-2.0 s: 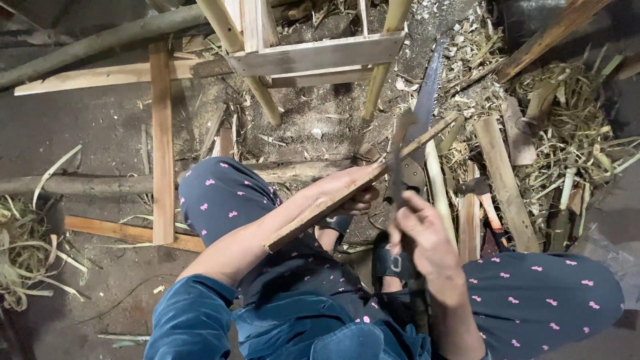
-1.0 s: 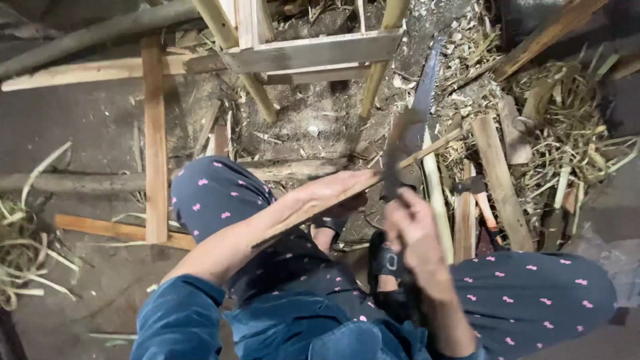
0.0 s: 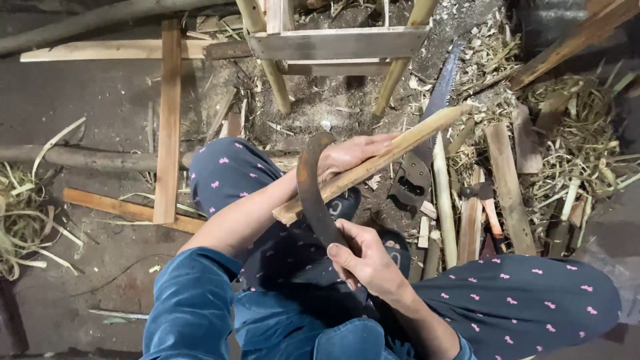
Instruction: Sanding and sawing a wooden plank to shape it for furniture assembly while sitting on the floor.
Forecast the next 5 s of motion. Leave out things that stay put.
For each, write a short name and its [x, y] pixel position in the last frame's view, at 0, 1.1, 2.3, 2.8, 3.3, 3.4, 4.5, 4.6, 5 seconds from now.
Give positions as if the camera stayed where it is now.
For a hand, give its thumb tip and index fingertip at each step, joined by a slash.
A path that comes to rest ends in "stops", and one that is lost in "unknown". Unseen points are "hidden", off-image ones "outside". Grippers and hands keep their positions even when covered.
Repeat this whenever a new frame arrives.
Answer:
short flat wooden plank: [374, 164] [368, 168] [343, 145] [345, 142] [342, 146] [340, 147] [371, 182] stops
curved billhook knife with wooden handle: [338, 242] [360, 225] [455, 233] [454, 224] [454, 223] [453, 225] [359, 223] stops
left hand: [387, 149]/[400, 137] [381, 144]/[391, 125] [349, 128]/[371, 116] [348, 125]/[347, 144] [351, 140]/[346, 155] [354, 143]/[345, 158] [363, 170]/[367, 188] [364, 169]/[367, 190] [377, 162]/[379, 187]
right hand: [327, 249]/[330, 252] [357, 221]/[349, 223] [470, 190]/[457, 201] [470, 182]/[454, 198] [466, 183]/[459, 167] [467, 182]/[467, 162] [350, 220]/[371, 168] [353, 217]/[369, 169] [353, 217]/[358, 180]

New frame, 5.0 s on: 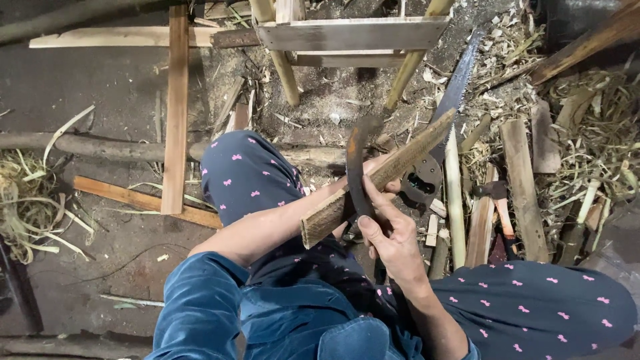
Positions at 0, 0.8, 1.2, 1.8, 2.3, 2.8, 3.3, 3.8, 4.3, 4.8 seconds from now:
short flat wooden plank: [380, 178] [389, 160] [392, 183] [382, 195] [361, 190] [354, 196] [352, 201] [367, 173] [370, 174] [375, 172]
curved billhook knife with wooden handle: [367, 220] [469, 243] [464, 206] [468, 208] [508, 225] [411, 220] [432, 212] [475, 232] [475, 231] [442, 208]
left hand: [386, 158]/[387, 184] [401, 138]/[391, 165] [419, 158]/[406, 186] [407, 175]/[416, 185] [386, 176]/[401, 170] [377, 173]/[388, 151] [371, 184]/[387, 160] [368, 126]/[390, 120] [382, 126]/[404, 136] [405, 137]/[397, 156]
right hand: [360, 217]/[366, 179] [482, 205]/[461, 193] [438, 200]/[429, 196] [454, 194]/[448, 191] [521, 187]/[506, 188] [401, 212]/[394, 209] [440, 195]/[430, 196] [490, 181]/[477, 180] [497, 184]/[480, 180] [447, 192]/[433, 194]

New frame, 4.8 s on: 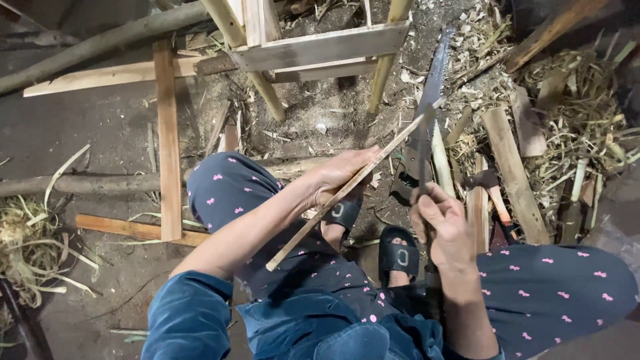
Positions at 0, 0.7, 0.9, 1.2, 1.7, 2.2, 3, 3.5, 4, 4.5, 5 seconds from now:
short flat wooden plank: [356, 182] [370, 177] [366, 164] [363, 168] [371, 166] [359, 172] [356, 170] [306, 148] [355, 135] [341, 105] [314, 139]
curved billhook knife with wooden handle: [424, 210] [369, 225] [423, 193] [453, 202] [399, 209] [418, 195] [465, 193] [451, 207] [442, 195] [421, 195] [378, 197]
left hand: [380, 145]/[376, 164] [395, 145]/[390, 131] [394, 130]/[398, 139] [403, 126]/[411, 125] [411, 124]/[426, 125] [406, 123]/[412, 112] [397, 119]/[409, 102] [310, 100]/[355, 93] [353, 124]/[394, 150] [362, 83]/[345, 51] [293, 137]/[294, 132]
right hand: [426, 194]/[414, 197] [363, 222]/[361, 221] [411, 186]/[406, 182] [445, 156]/[431, 161] [399, 192]/[390, 185] [408, 174]/[401, 183] [466, 167]/[439, 169] [440, 180]/[443, 176] [409, 169]/[418, 170] [396, 169]/[401, 160] [377, 199]/[376, 189]

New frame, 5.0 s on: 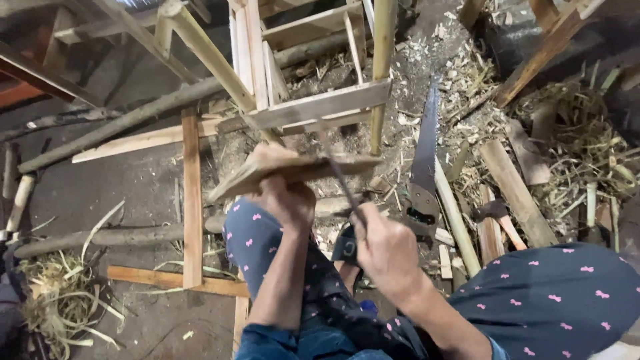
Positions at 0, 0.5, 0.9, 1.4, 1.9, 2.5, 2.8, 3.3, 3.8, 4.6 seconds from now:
short flat wooden plank: [295, 172] [286, 182] [290, 184] [291, 199] [289, 197] [285, 189] [284, 186] [295, 181] [360, 174] [352, 178]
curved billhook knife with wooden handle: [362, 222] [357, 224] [359, 219] [352, 231] [349, 223] [352, 221] [351, 220] [355, 221] [393, 224] [382, 230]
left hand: [275, 172]/[278, 167] [269, 178]/[276, 178] [284, 179]/[289, 175] [278, 183]/[292, 183] [290, 188]/[296, 192] [294, 196]/[293, 184] [287, 170]/[291, 179] [298, 158]/[296, 173] [357, 168]/[354, 155] [349, 166]/[350, 168]
right hand: [361, 223]/[360, 215] [352, 217]/[353, 216] [351, 223]/[352, 220] [351, 233]/[348, 228] [346, 230]/[344, 221] [346, 225]/[341, 225] [344, 227]/[339, 229] [349, 222]/[349, 217] [380, 200]/[381, 201] [369, 211]/[373, 217]

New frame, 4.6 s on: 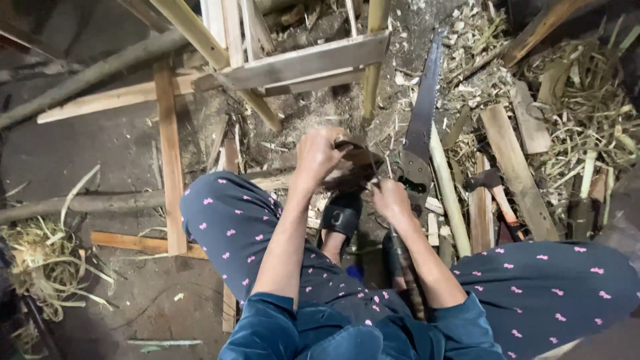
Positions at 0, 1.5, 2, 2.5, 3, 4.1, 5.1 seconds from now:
short flat wooden plank: [356, 158] [355, 152] [353, 153] [348, 156] [348, 154] [346, 152] [341, 149]
curved billhook knife with wooden handle: [387, 210] [387, 207] [376, 206] [376, 207] [389, 206] [378, 203] [370, 199]
left hand: [353, 145]/[354, 147] [350, 145]/[342, 144] [346, 144]/[341, 143] [346, 150]/[340, 146] [342, 148]/[339, 143] [337, 144]/[332, 143] [320, 153]/[320, 146]
right hand: [374, 191]/[378, 196] [371, 184]/[377, 192] [364, 185]/[366, 189] [369, 195]/[371, 192] [376, 192]/[383, 196] [370, 185]/[374, 179] [365, 191]/[371, 183]

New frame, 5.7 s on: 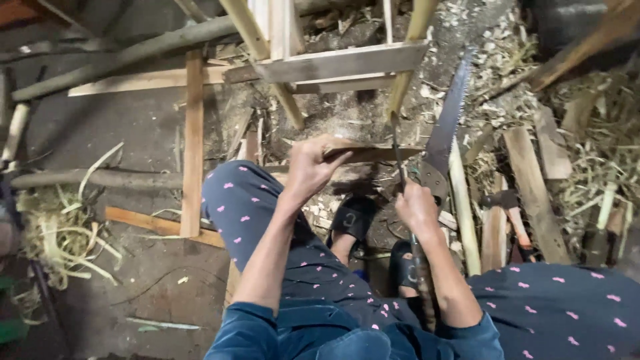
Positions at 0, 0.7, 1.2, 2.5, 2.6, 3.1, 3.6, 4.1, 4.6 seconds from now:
short flat wooden plank: [362, 154] [367, 167] [367, 154] [324, 145] [314, 145] [346, 165] [347, 173] [351, 172] [327, 194]
curved billhook knife with wooden handle: [408, 200] [391, 213] [381, 203] [441, 218] [442, 219] [468, 188] [455, 205] [440, 203] [394, 208]
left hand: [354, 156]/[353, 153] [363, 165]/[364, 158] [354, 158]/[356, 157] [278, 166]/[274, 158] [277, 153]/[266, 161] [269, 138]/[260, 129] [294, 122]/[282, 125] [299, 125]/[301, 123] [321, 136]/[328, 140]
right hand: [399, 198]/[403, 187] [388, 203]/[391, 195] [386, 207]/[387, 196] [432, 190]/[434, 185] [430, 186]/[430, 187] [471, 165]/[451, 179] [440, 204]/[429, 203] [442, 182]/[420, 216] [383, 185]/[397, 176]

